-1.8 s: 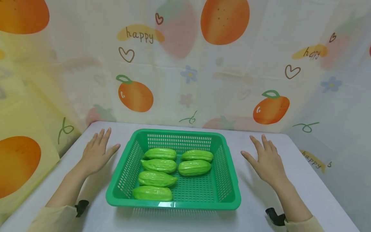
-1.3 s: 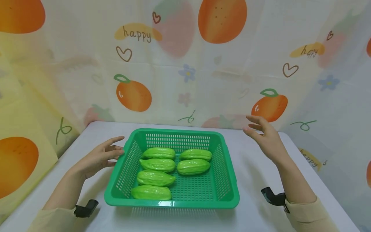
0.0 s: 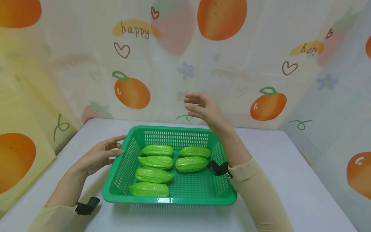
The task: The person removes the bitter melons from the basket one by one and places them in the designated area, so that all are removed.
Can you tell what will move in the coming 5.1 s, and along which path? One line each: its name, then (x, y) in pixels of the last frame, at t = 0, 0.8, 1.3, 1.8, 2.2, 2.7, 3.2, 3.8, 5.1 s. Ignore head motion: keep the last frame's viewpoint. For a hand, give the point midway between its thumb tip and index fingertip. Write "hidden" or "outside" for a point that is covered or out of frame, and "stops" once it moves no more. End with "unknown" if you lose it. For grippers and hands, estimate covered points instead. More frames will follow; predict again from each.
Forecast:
green bitter melon: (157, 151) (157, 151) (157, 151) (157, 151) (157, 151) (157, 151) (157, 151) (158, 148) (162, 130)
right hand: (183, 102) (161, 118) (155, 132) (156, 140) (156, 146) (158, 149) (158, 149) (159, 145) (165, 129)

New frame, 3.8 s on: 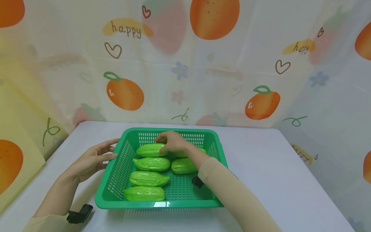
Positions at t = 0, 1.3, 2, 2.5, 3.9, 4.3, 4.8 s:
green bitter melon: (152, 150) (156, 131) (165, 113) (188, 98) (231, 113) (233, 122) (237, 130)
right hand: (153, 147) (159, 130) (171, 114) (194, 101) (230, 116) (231, 125) (235, 135)

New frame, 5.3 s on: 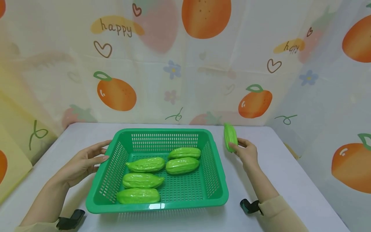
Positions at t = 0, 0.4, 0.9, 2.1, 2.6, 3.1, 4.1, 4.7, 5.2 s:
green bitter melon: (231, 137) (229, 142) (227, 147) (227, 148) stops
right hand: (229, 140) (229, 145) (226, 149) (226, 150) (226, 150) (227, 149) (233, 131) (223, 108) (209, 104)

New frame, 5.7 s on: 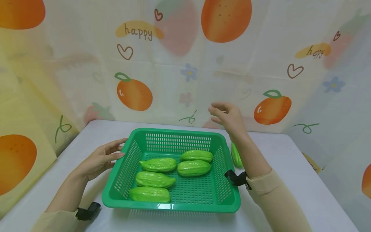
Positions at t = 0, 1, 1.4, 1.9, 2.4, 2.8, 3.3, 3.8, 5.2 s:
green bitter melon: (159, 165) (159, 165) (159, 165) (159, 165) (159, 165) (159, 165) (159, 165) (159, 165) (158, 142)
right hand: (207, 107) (173, 118) (164, 128) (157, 142) (156, 150) (156, 154) (158, 162) (159, 164) (159, 143)

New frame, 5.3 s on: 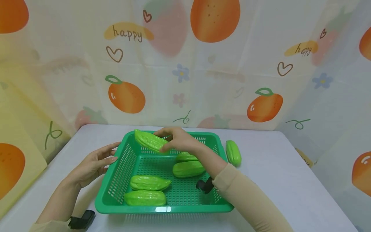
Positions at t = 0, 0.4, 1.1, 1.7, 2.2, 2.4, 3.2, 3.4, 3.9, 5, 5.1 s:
green bitter melon: (152, 141) (156, 133) (168, 119) (182, 108) (200, 103) (205, 102) (225, 108) (229, 111) (241, 119) (250, 136) (251, 137)
right hand: (153, 143) (157, 135) (169, 121) (183, 111) (200, 107) (206, 107) (224, 111) (228, 113) (241, 121) (248, 138) (248, 139)

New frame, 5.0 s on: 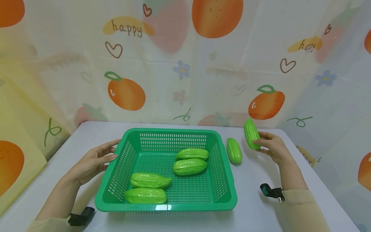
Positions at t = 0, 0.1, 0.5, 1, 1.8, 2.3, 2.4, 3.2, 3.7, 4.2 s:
green bitter melon: (252, 134) (252, 136) (252, 141) (251, 146) (249, 151) stops
right hand: (249, 136) (249, 137) (249, 142) (249, 147) (249, 150) (249, 152) (249, 152) (249, 151) (252, 148) (254, 136)

